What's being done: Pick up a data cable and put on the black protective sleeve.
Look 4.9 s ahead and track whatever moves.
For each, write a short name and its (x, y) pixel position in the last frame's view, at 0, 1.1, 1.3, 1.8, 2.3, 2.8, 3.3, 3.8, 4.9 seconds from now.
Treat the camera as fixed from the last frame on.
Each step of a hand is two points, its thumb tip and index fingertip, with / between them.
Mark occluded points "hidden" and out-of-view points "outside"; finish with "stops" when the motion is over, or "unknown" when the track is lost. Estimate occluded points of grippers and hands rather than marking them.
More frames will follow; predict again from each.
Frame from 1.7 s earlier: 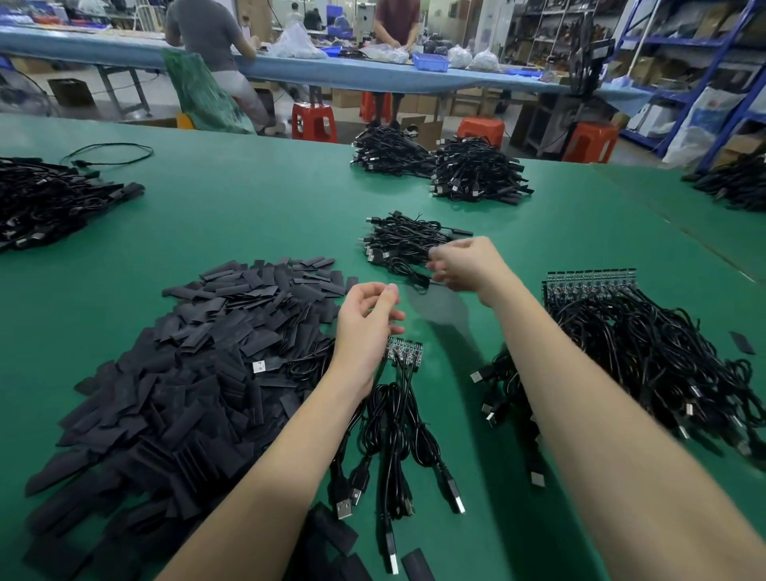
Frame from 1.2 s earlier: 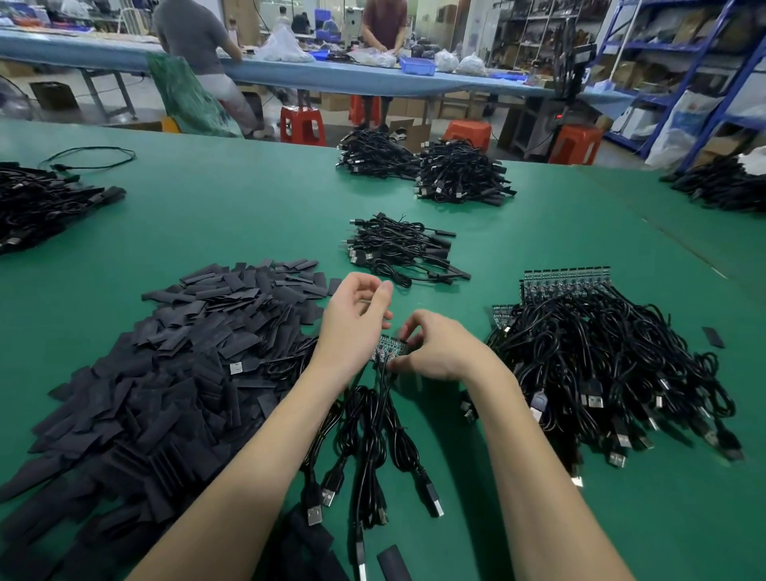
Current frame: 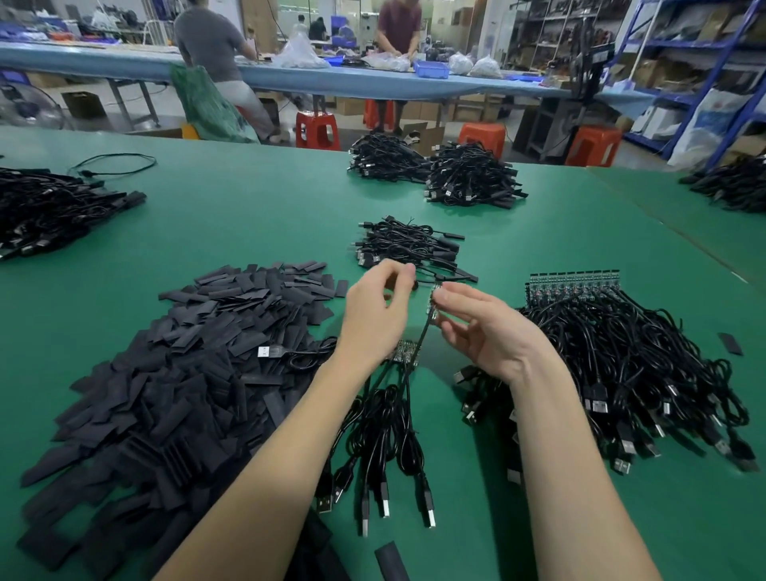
black USB data cable: (408, 413) (410, 418) (410, 421) (405, 413) (385, 406) (370, 412) (365, 416) (363, 412) (362, 391)
black protective sleeve: (342, 289) (339, 286) (336, 286) (353, 270) (439, 287) (449, 278) (447, 285) (453, 290) (435, 280)
left hand: (409, 268)/(417, 289) (409, 329)/(417, 329) (410, 328)/(419, 326) (408, 324)/(413, 326) (405, 319)/(412, 320) (413, 323)/(422, 322) (416, 327)/(428, 325) (412, 325)/(424, 324) (413, 306)/(418, 295)
right hand: (430, 298)/(430, 291) (347, 289)/(349, 280) (340, 288)/(338, 277) (349, 268)/(356, 266) (431, 285)/(446, 282) (445, 279)/(446, 266) (449, 288)/(445, 274) (453, 302)/(453, 281) (429, 281)/(426, 280)

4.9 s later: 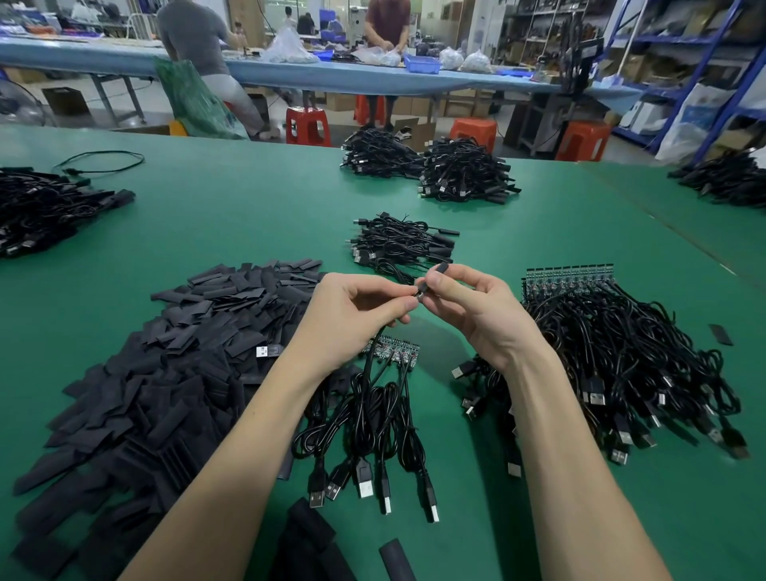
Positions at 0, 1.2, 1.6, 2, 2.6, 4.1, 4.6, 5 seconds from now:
circuit board strip with black USB cables: (373, 419) (373, 419) (373, 419) (373, 419) (372, 411) (364, 392) (367, 410) (373, 418)
black USB data cable: (363, 389) (363, 384) (388, 349) (414, 241) (415, 251) hidden hidden hidden
black protective sleeve: (434, 277) (411, 275) (468, 260) (476, 271) (472, 263) stops
black USB data cable: hidden hidden hidden (406, 443) (406, 443) (411, 413) (422, 385) (411, 391)
left hand: (413, 303)/(418, 292) (403, 294)/(396, 289) (412, 339)/(411, 325) (408, 238)/(408, 224) (411, 262)/(411, 248) (405, 304)/(406, 304) (402, 314)/(385, 290) (426, 308)/(424, 303)
right hand: (428, 278)/(425, 277) (410, 272)/(412, 254) (470, 254)/(477, 248) (433, 292)/(483, 279) (388, 349)/(395, 335) (406, 297)/(410, 292) (429, 286)/(436, 285) (426, 290)/(431, 287)

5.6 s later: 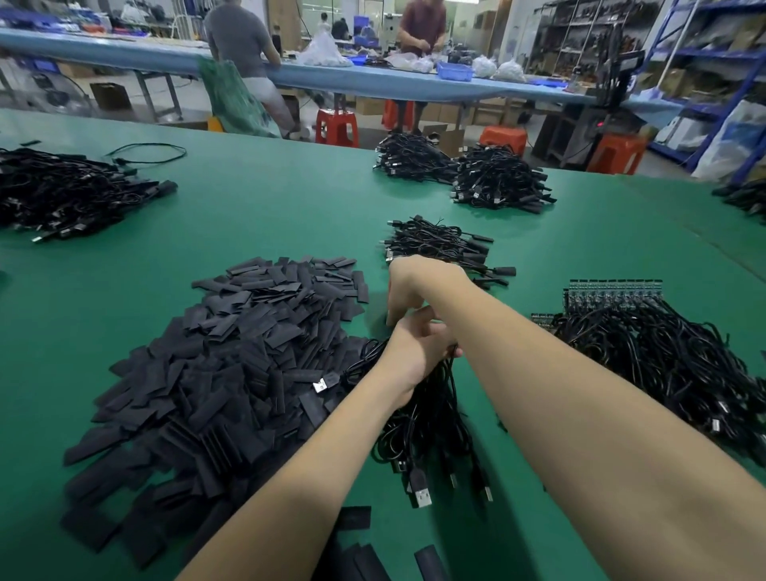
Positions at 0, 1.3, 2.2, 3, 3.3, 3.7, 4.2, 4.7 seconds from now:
black USB data cable: (445, 401) (443, 398) (440, 395) (443, 386) stops
black protective sleeve: hidden (493, 275) (486, 293) (479, 293) (489, 286) (482, 289) (490, 288) (493, 290)
left hand: (454, 341)/(460, 329) (456, 315)/(459, 310) (453, 319)/(454, 309) (461, 318)/(462, 309) (464, 312)/(464, 303) (464, 315)/(467, 306) stops
right hand: (385, 322)/(403, 302) (485, 274)/(491, 266) (479, 297)/(480, 285) (475, 288)/(471, 289) (486, 284)/(479, 286) (482, 282)/(472, 285) (483, 289)/(480, 286) (485, 291)/(476, 287)

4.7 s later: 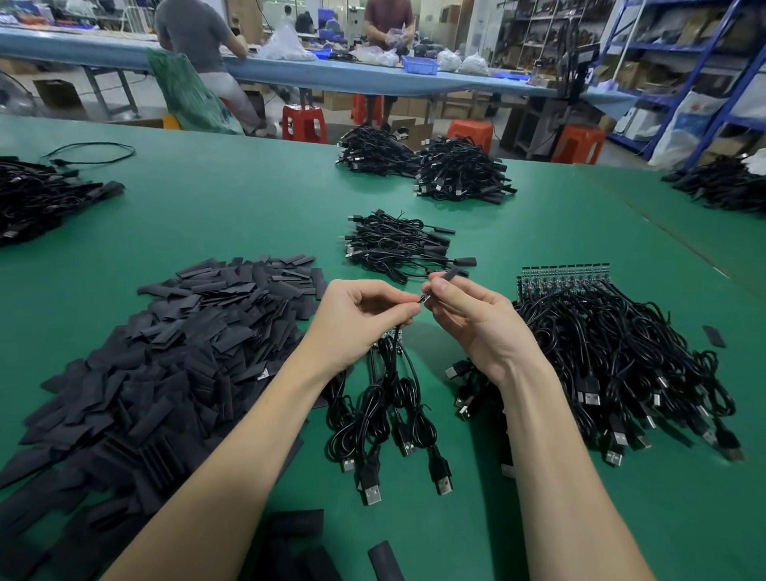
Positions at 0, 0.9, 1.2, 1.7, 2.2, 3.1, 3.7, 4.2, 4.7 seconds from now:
circuit board strip with black USB cables: (365, 413) (365, 413) (365, 413) (365, 413) (365, 413) (365, 410) (375, 393) (377, 400) (373, 408)
black USB data cable: (399, 379) (398, 376) (399, 375) (405, 334) (407, 242) hidden hidden hidden hidden
black protective sleeve: (443, 281) (427, 287) (427, 285) (446, 273) (464, 234) hidden hidden hidden hidden
black USB data cable: hidden hidden hidden (420, 424) (420, 424) (426, 425) (428, 404) (434, 411) (442, 384)
left hand: (417, 310)/(419, 300) (418, 312)/(411, 298) (418, 307)/(410, 299) (433, 331)/(412, 304) (406, 241)/(407, 230) (383, 307)/(372, 313) (400, 300)/(401, 299) (409, 300)/(420, 300) (406, 313)/(397, 289)
right hand: (434, 283)/(426, 279) (426, 279)/(427, 258) (426, 276)/(426, 261) (449, 263)/(453, 252) (432, 281)/(441, 275) (408, 348)/(404, 321) (398, 294)/(400, 296) (404, 293)/(403, 296) (418, 276)/(419, 279)

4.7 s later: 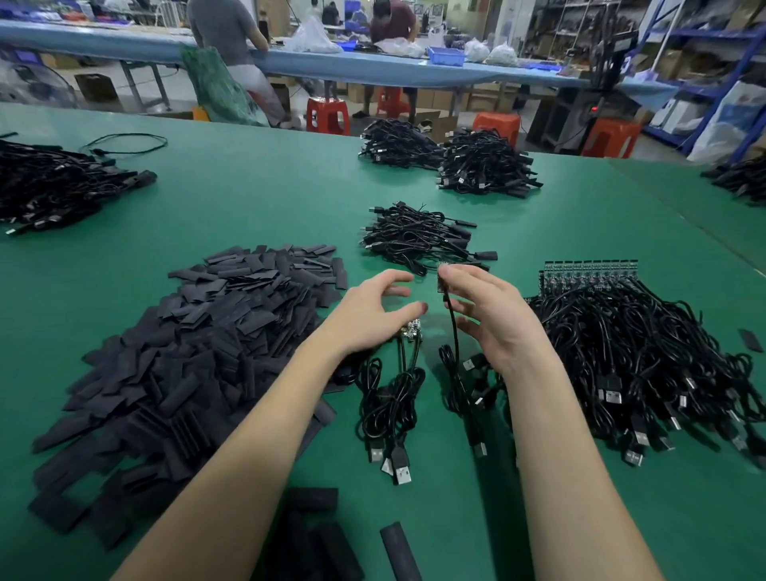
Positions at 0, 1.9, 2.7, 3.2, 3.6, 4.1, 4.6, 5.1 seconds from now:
black USB data cable: (458, 374) (425, 371) (416, 374) (415, 371) (411, 372) (407, 365) stops
black protective sleeve: hidden (451, 255) (479, 261) (478, 269) (463, 285) (453, 279) (461, 272) (457, 274)
left hand: (424, 304)/(416, 280) (429, 291)/(429, 280) (429, 298)/(428, 292) (434, 303)/(433, 296) (421, 307)/(425, 299) (423, 294)/(417, 288) (431, 296)/(435, 285) (434, 295)/(432, 283)
right hand: (437, 267)/(438, 271) (447, 252)/(458, 257) (466, 274)/(472, 255) (463, 282)/(470, 263) (453, 304)/(459, 278) (441, 293)/(443, 275) (456, 272)/(451, 272) (447, 278)/(440, 278)

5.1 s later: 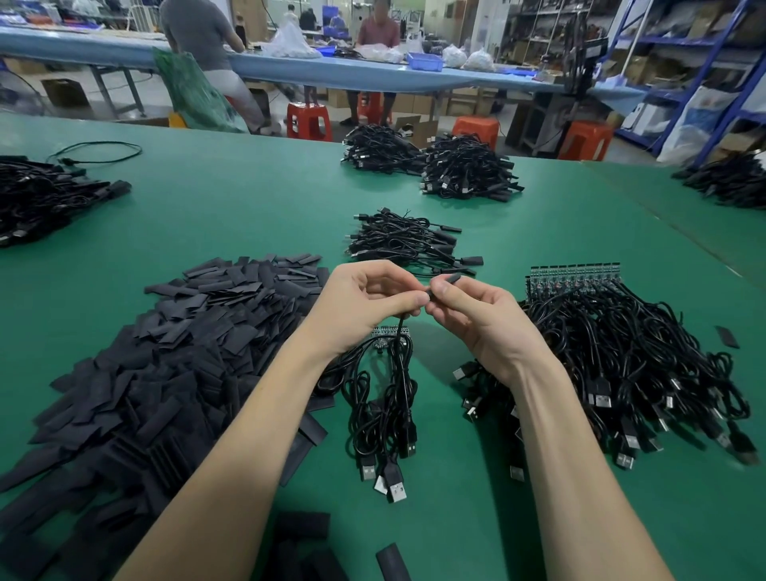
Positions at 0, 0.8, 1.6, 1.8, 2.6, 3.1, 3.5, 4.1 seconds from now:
black USB data cable: (401, 374) (406, 367) (416, 342) (412, 326) (412, 244) hidden hidden hidden
black protective sleeve: (445, 283) (430, 278) (458, 258) (456, 238) hidden hidden hidden hidden
left hand: (423, 304)/(421, 293) (420, 297)/(416, 289) (438, 332)/(423, 311) (430, 303)/(423, 285) (408, 256)/(403, 245) (389, 321)/(371, 312) (397, 300)/(392, 301) (411, 309)/(416, 305)
right hand: (436, 288)/(429, 288) (429, 272)/(436, 250) (452, 259)/(483, 225) (457, 249)/(471, 243) (417, 300)/(414, 306) (397, 325)/(403, 326) (404, 303)/(404, 315) (409, 297)/(417, 307)

